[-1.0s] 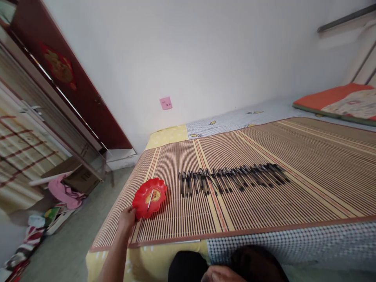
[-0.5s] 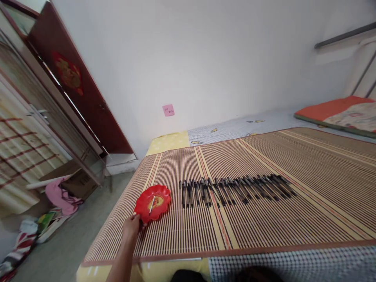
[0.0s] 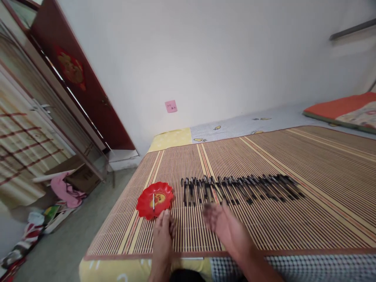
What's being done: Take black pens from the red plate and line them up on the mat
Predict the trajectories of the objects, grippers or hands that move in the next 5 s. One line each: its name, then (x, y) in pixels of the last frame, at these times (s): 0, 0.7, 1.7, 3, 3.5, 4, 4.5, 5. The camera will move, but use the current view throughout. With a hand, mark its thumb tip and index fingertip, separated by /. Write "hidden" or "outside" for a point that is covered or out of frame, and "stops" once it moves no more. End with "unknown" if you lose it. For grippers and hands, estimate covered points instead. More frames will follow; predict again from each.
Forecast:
black pen: hidden (211, 187) (209, 188) (209, 193) (212, 193) (214, 194) (230, 180) (226, 183)
left hand: (167, 210)/(167, 223) (170, 184)/(171, 182) (183, 197)/(184, 195) (207, 200)/(207, 201) (185, 194)/(185, 194) (186, 196)/(185, 197) (204, 193)/(201, 192) (207, 196)/(205, 196)
right hand: (219, 203)/(208, 208) (213, 183)/(212, 190) (210, 184)/(210, 190) (213, 180)/(211, 181) (216, 180)/(215, 181) (218, 180)/(219, 182) (242, 167)/(243, 170) (246, 166)/(247, 169)

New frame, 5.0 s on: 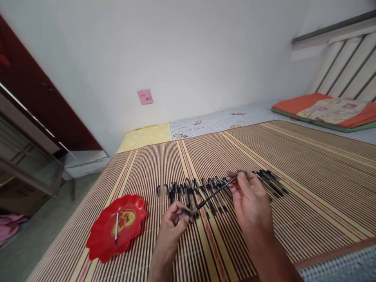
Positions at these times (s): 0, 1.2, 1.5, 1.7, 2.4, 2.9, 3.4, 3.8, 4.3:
black pen: (214, 194) (216, 191) (217, 192) (214, 192) (192, 211) (194, 208) stops
left hand: (190, 215)/(187, 215) (191, 215)/(186, 214) (189, 214)/(186, 214) (187, 214)/(185, 214) (186, 211)/(193, 213) (192, 213)/(191, 209) (193, 212)/(190, 209) (194, 211)/(191, 211) (197, 212)/(197, 214)
right hand: (239, 171)/(239, 174) (239, 171)/(239, 174) (239, 173)/(239, 173) (237, 174)/(237, 173) (201, 196)/(195, 194) (204, 193)/(198, 190) (201, 193)/(199, 192) (201, 192)/(197, 189) (199, 191)/(200, 193)

